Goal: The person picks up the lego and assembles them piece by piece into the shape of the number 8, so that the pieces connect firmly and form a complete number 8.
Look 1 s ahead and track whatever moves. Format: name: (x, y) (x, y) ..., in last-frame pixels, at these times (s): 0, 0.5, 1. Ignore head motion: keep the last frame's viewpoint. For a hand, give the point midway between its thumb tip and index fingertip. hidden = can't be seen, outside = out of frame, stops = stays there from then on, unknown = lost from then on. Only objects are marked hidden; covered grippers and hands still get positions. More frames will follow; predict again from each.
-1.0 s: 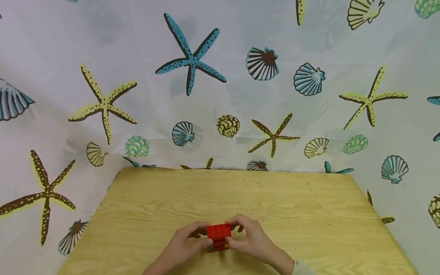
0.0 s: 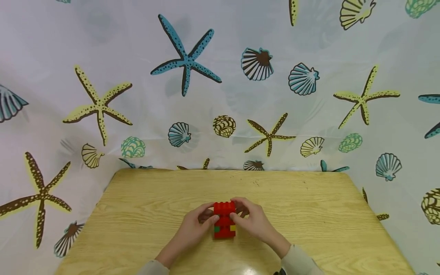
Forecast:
red lego figure-eight assembly: (224, 220) (224, 209) (224, 204)
left hand: (207, 201) (207, 191) (207, 192)
right hand: (218, 200) (218, 188) (217, 186)

